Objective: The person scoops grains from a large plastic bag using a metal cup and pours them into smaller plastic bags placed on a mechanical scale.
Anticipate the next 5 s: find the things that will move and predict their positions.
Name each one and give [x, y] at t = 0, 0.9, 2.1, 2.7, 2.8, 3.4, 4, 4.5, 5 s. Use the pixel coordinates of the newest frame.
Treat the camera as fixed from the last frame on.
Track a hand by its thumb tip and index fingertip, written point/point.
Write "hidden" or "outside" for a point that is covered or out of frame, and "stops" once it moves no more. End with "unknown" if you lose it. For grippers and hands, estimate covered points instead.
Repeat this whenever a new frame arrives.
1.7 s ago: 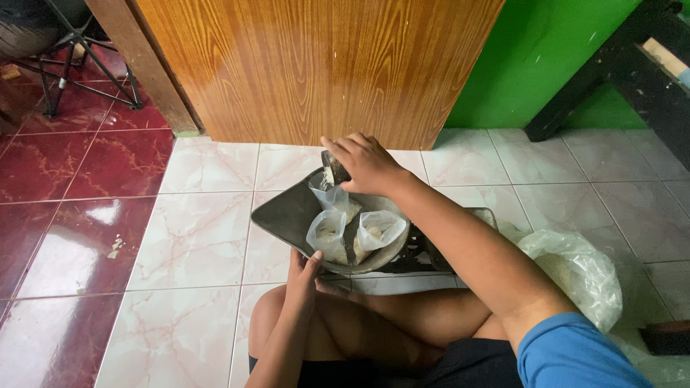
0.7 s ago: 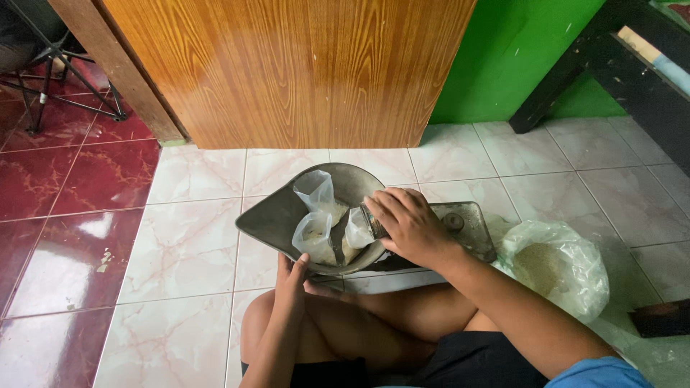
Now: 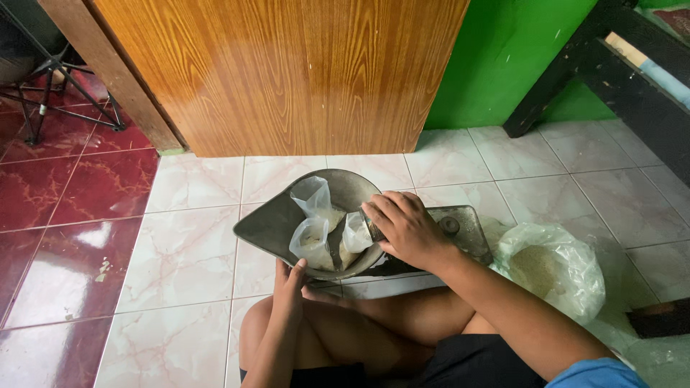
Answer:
small metal cup: [374, 225] [572, 253] [545, 266] [539, 267] [542, 268] [531, 217] [368, 211] [501, 203] [520, 277]
left hand: [302, 261]/[295, 243] [295, 263]/[287, 247] [296, 265]/[286, 243] [300, 278]/[303, 258] [297, 264]/[286, 242] [297, 263]/[287, 241] stops
right hand: [382, 241]/[365, 205] [580, 253]/[590, 250] [527, 282]/[547, 260] [526, 276]/[559, 265] [533, 276]/[563, 270] [538, 234]/[547, 224] [370, 240]/[376, 211] [486, 225]/[523, 205] [508, 282]/[529, 267]

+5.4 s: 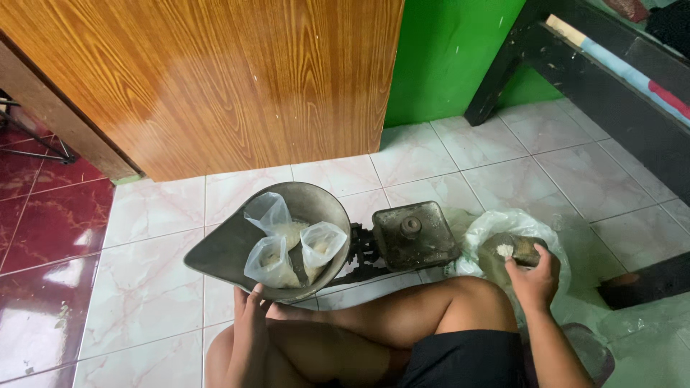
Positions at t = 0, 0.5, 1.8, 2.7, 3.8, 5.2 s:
small metal cup: [520, 251] [500, 219] [265, 180] [482, 195] [519, 244] [262, 239]
left hand: [260, 285]/[247, 262] [259, 286]/[250, 264] [262, 284]/[259, 269] [260, 287]/[254, 266] [260, 286]/[248, 265] [261, 286]/[254, 263]
right hand: [510, 259]/[535, 246] [511, 230]/[510, 221] [273, 205]/[267, 167] [477, 209]/[510, 193] [527, 250]/[525, 248] [280, 266]/[267, 247]

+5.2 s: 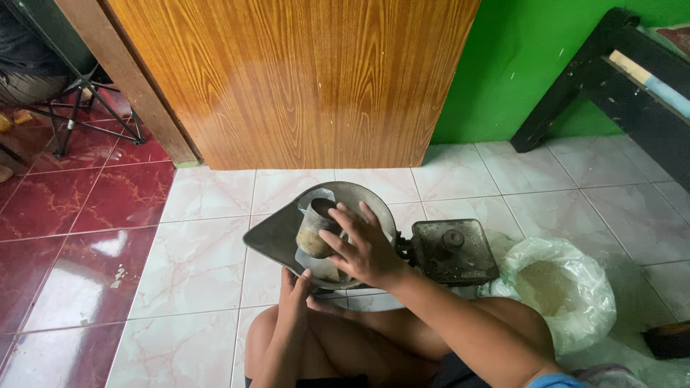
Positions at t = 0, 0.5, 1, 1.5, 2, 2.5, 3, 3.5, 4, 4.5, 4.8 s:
small metal cup: [318, 227] [545, 239] [547, 282] [544, 227] [388, 218] [428, 204] [559, 280] [551, 282] [496, 218] [336, 169] [322, 177]
right hand: [328, 255]/[324, 234] [532, 252]/[567, 239] [537, 291]/[562, 282] [555, 238]/[559, 238] [382, 245]/[403, 213] [422, 234]/[441, 210] [549, 287]/[578, 278] [551, 288]/[577, 290] [508, 234]/[515, 231] [335, 184]/[352, 155] [321, 198]/[330, 165]

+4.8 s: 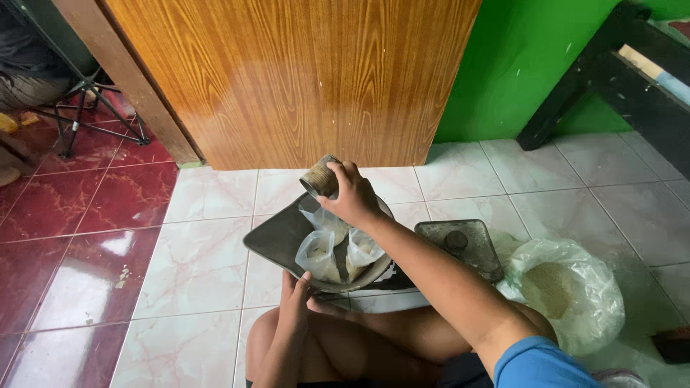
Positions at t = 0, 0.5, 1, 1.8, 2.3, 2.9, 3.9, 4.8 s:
small metal cup: [321, 178] [320, 183] [375, 178] [549, 297] [561, 247] [551, 294] [577, 238] [321, 225]
right hand: [321, 199]/[330, 166] [326, 204]/[320, 172] [367, 204]/[374, 177] [539, 302]/[569, 294] [571, 261]/[575, 264] [540, 302]/[568, 283] [588, 252]/[593, 254] [327, 255]/[333, 222]

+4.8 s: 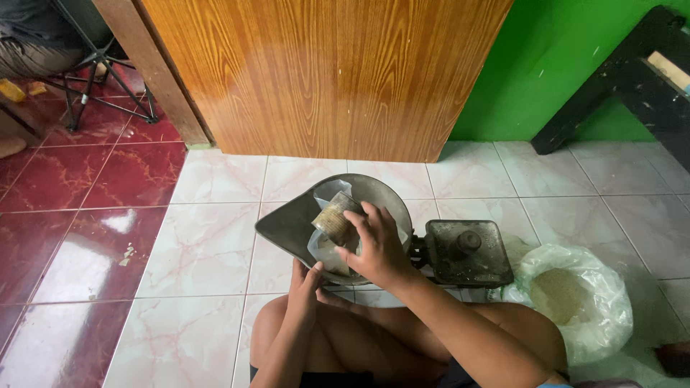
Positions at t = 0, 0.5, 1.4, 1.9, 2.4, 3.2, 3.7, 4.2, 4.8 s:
small metal cup: [335, 217] [352, 206] [549, 295] [566, 237] [408, 215] [575, 252] [562, 292] [577, 263] [406, 216]
right hand: [338, 247]/[348, 214] [356, 241]/[367, 217] [540, 304]/[565, 291] [579, 253]/[578, 255] [403, 246]/[429, 214] [559, 265]/[600, 253] [558, 297]/[587, 296] [590, 276]/[589, 276] [401, 243]/[425, 211]

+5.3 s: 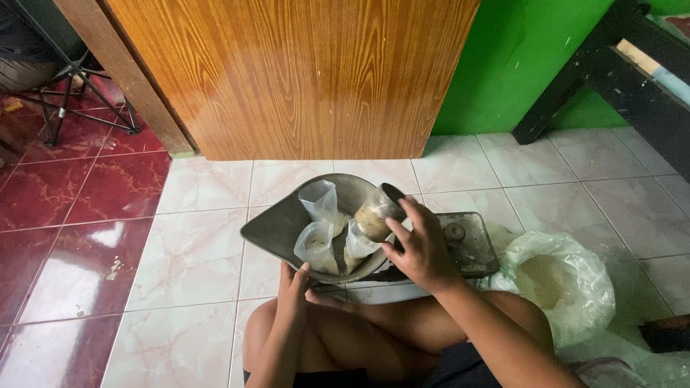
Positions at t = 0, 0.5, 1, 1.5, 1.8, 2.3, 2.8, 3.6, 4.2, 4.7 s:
small metal cup: [379, 212] [557, 257] [546, 280] [503, 210] [379, 161] [321, 170] [320, 166] [538, 288] [551, 279] [556, 271]
right hand: [384, 240]/[391, 221] [546, 267]/[582, 259] [544, 284]/[575, 286] [509, 225]/[527, 207] [382, 176]/[399, 150] [326, 195]/[329, 156] [331, 184]/[319, 173] [529, 296]/[559, 282] [541, 287]/[575, 278] [543, 284]/[572, 268]

